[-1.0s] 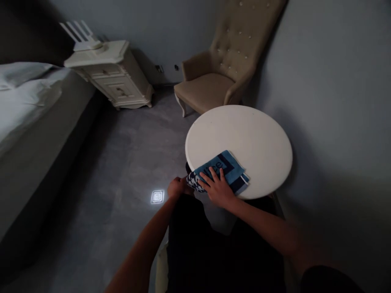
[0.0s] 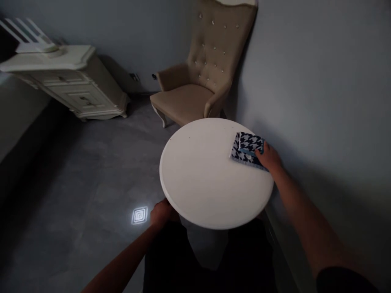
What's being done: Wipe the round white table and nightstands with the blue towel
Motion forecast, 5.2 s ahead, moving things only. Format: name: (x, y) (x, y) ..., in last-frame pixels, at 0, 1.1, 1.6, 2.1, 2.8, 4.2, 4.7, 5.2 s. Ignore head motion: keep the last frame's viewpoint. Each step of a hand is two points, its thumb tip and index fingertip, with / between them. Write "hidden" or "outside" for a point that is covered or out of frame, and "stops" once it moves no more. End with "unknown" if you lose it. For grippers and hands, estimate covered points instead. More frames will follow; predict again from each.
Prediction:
blue houndstooth towel: (253, 152) (170, 149) (228, 145) (238, 138) (215, 139) (245, 164) (218, 185) (220, 204)
right hand: (255, 149)/(265, 141) (147, 160)/(154, 156) (216, 142)/(222, 136) (227, 131)/(237, 128) (204, 137)/(210, 129) (232, 161)/(240, 152) (202, 184)/(213, 170) (206, 206)/(211, 185)

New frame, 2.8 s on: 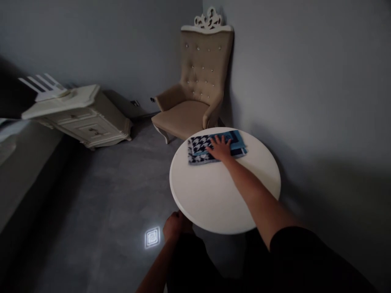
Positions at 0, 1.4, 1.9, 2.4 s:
blue houndstooth towel: (217, 146) (249, 165) (227, 189) (233, 206)
right hand: (207, 146)/(212, 138) (237, 164)/(242, 155) (212, 190)/(220, 175) (220, 210)/(221, 190)

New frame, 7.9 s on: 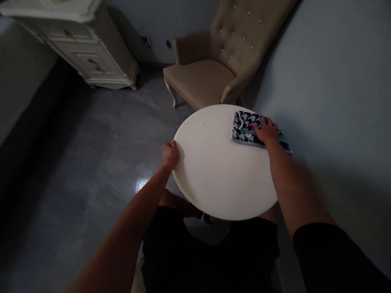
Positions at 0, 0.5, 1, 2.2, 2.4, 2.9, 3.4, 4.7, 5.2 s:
blue houndstooth towel: (260, 133) (255, 165) (243, 184) (233, 162) (231, 191) (229, 166) (226, 119) (210, 129) (204, 129)
right hand: (252, 123)/(262, 118) (244, 157)/(253, 147) (230, 177)/(238, 163) (222, 156)/(229, 145) (220, 183)/(230, 168) (209, 164)/(216, 149) (206, 111)/(214, 104) (189, 124)/(196, 115) (183, 122)/(191, 115)

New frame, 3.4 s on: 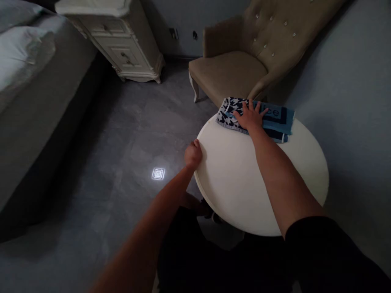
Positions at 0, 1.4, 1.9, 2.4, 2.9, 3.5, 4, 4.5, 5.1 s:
blue houndstooth towel: (256, 119) (236, 129) (230, 128) (222, 169) (245, 208) (247, 214) (245, 214) (233, 200) (228, 159)
right hand: (234, 109)/(243, 101) (215, 123)/(223, 113) (209, 120)/(217, 112) (195, 168)/(204, 151) (219, 215)/(221, 193) (240, 218)/(241, 199) (234, 219)/(237, 200) (233, 209)/(236, 189) (225, 162)/(231, 148)

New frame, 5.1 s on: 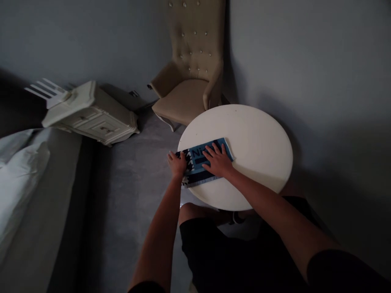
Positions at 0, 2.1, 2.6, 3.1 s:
blue houndstooth towel: (205, 161) (237, 195) (206, 180) (199, 134)
right hand: (202, 164)/(203, 152) (240, 199)/(234, 184) (189, 185)/(187, 170) (185, 133)/(187, 126)

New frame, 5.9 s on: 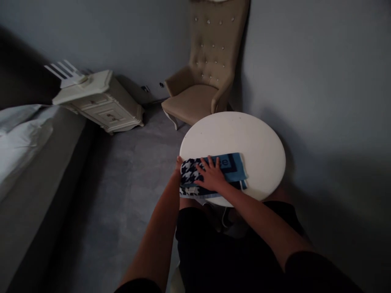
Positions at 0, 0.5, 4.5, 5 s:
blue houndstooth towel: (213, 175) (216, 170) (198, 133) (248, 122)
right hand: (194, 182)/(197, 165) (202, 173)/(203, 159) (183, 134)/(185, 126) (235, 115)/(241, 111)

